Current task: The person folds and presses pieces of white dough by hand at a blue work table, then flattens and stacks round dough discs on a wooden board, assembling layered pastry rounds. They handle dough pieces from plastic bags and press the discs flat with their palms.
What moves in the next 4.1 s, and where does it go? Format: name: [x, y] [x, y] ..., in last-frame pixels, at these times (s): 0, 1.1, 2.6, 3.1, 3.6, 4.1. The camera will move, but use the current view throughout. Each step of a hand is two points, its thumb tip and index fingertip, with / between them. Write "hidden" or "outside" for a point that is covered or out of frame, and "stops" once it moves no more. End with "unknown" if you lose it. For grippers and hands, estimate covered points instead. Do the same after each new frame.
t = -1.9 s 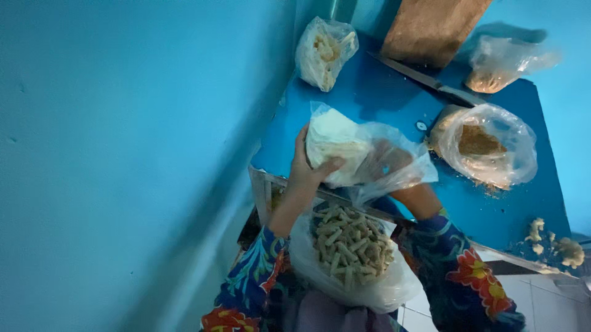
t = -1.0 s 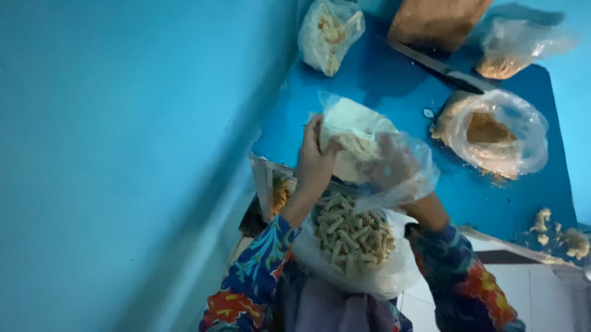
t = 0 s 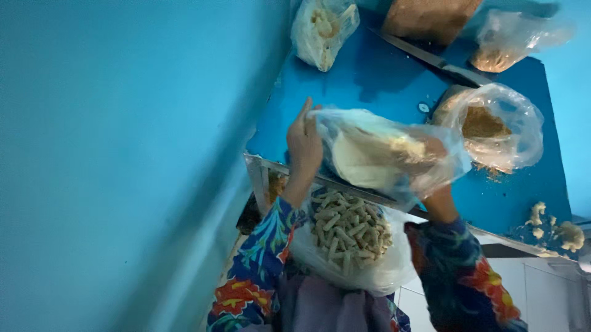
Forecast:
clear plastic bag of dough wrappers: [383, 154] [412, 173] [382, 141] [408, 51] [440, 40] [440, 40]
stack of round dough wrappers: [379, 152] [387, 157] [418, 174] [479, 171] [380, 129] [380, 129]
left hand: [313, 117]/[311, 102] [371, 168]/[373, 148] [353, 110]/[356, 97] [383, 38]/[340, 12] [367, 205]/[354, 164] [364, 189]/[343, 149]
right hand: [403, 148]/[408, 126] [394, 195]/[404, 164] [455, 216]/[456, 187] [502, 184]/[508, 160] [394, 288]/[395, 257] [395, 235]/[398, 217]

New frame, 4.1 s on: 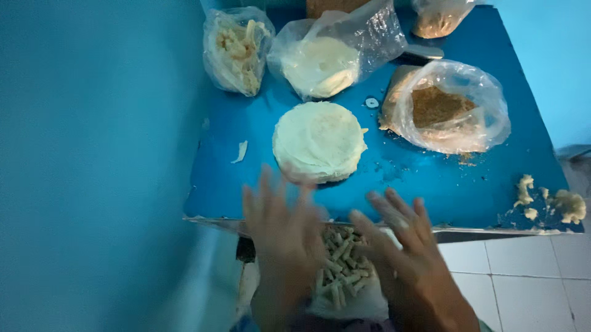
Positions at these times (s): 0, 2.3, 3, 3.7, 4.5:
stack of round dough wrappers: [319, 141] [199, 121] [346, 172] [337, 169] [314, 115]
wooden cutting board: [334, 6] hidden [358, 201] [337, 181] [337, 181]
left hand: [319, 212]/[285, 174] [156, 166]/[174, 116] [311, 246]/[315, 219] [301, 193]/[265, 164] [246, 203]/[247, 170]

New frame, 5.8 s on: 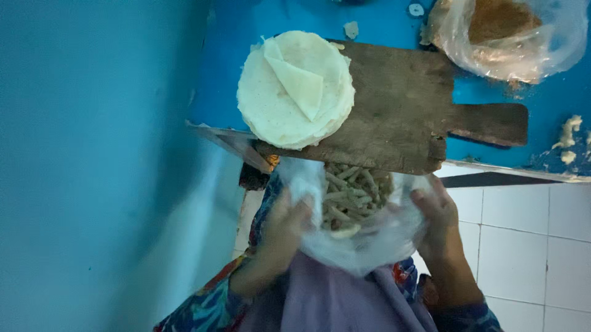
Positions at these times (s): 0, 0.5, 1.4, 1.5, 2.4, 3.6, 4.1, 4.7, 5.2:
thin round dough wrapper: [295, 78] [295, 78] [293, 70] [310, 74] [399, 126] [384, 125] [387, 124] [394, 139] [411, 127]
left hand: [304, 197]/[304, 184] [308, 204]/[302, 182] [283, 81]/[270, 47] [288, 79]/[274, 44] [397, 110]/[397, 107] [382, 118]/[390, 118] [376, 102]/[382, 103] [380, 96]/[385, 96] [383, 107]/[383, 110]
right hand: [412, 198]/[415, 174] [431, 203]/[434, 181] [301, 75]/[308, 58] [321, 62]/[327, 55] [442, 105]/[427, 87] [405, 135]/[405, 123] [434, 101]/[431, 100] [424, 121]/[420, 112] [448, 108]/[450, 105]

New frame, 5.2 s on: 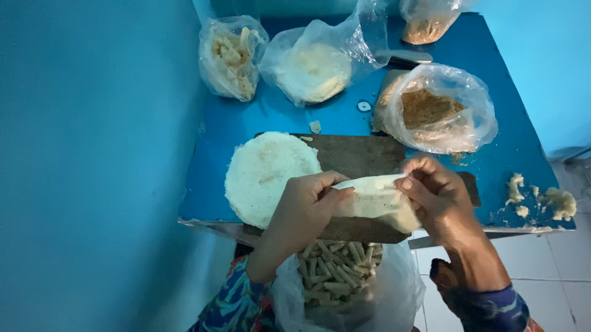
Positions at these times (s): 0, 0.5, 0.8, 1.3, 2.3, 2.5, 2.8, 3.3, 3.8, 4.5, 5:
thin round dough wrapper: [375, 201] [369, 200] [364, 190] [362, 184] stops
thin round dough wrapper: hidden hidden hidden hidden [256, 180] [261, 154] [330, 111] [264, 182] [288, 173] [312, 168] [313, 172]
left hand: [348, 188]/[350, 188] [355, 168]/[341, 170] [344, 189]/[340, 174] [305, 234]/[306, 211] [262, 199]/[256, 186] [287, 198]/[282, 181] [285, 197]/[275, 180] [238, 199]/[247, 172] [283, 198]/[284, 173] [275, 175]/[272, 169] [274, 169]/[251, 159]
right hand: [404, 180]/[406, 177] [389, 171]/[390, 165] [396, 182]/[384, 163] [331, 192]/[314, 172] [267, 174]/[267, 174] [275, 141]/[275, 150] [370, 81]/[361, 82] [277, 209]/[265, 198] [305, 189]/[299, 171] [337, 175]/[331, 163] [319, 170]/[315, 154]

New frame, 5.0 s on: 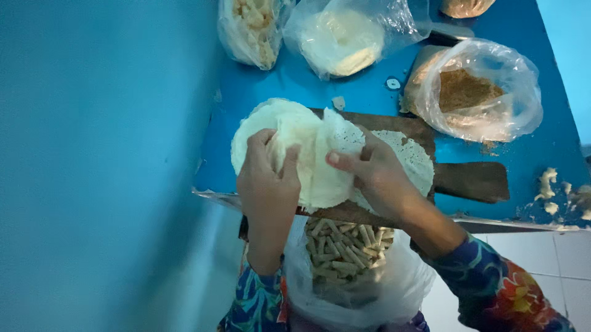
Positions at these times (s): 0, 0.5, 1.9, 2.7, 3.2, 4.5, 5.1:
thin round dough wrapper: [334, 152] [447, 141] [387, 174] [387, 173] [387, 173] [392, 165] [392, 165]
thin round dough wrapper: hidden hidden hidden hidden hidden [288, 157] [445, 64]
left hand: [294, 146]/[270, 133] [331, 145]/[309, 116] [367, 214]/[368, 209] [384, 210]/[380, 206] [387, 225]/[382, 213] [317, 216]/[302, 181] [301, 198]/[298, 175]
right hand: [341, 150]/[336, 133] [443, 128]/[436, 117] [419, 155]/[425, 138] [419, 155]/[421, 138] [421, 155]/[426, 133] [306, 149]/[305, 147] [445, 91]/[436, 68]

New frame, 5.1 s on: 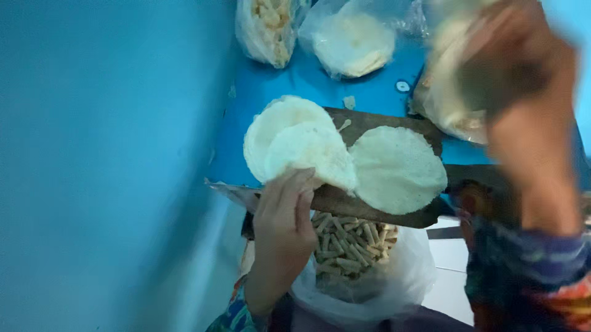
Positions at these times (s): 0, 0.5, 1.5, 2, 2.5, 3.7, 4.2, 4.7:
thin round dough wrapper: [457, 69] [355, 205] [362, 195] [370, 181] [380, 186] [467, 198] [390, 189] [409, 175]
left hand: [311, 195]/[309, 173] [334, 218]/[349, 203] [342, 205]/[348, 192] [360, 190]/[371, 172] [389, 205]/[376, 170] [298, 139]/[272, 120] [321, 197]/[330, 187] [286, 181]/[294, 171]
right hand: [456, 96]/[448, 73] [370, 231]/[372, 214] [401, 198]/[391, 197] [373, 219]/[380, 205] [385, 198]/[386, 183] [481, 179]/[478, 171] [417, 169]/[417, 163] [429, 153]/[425, 145]

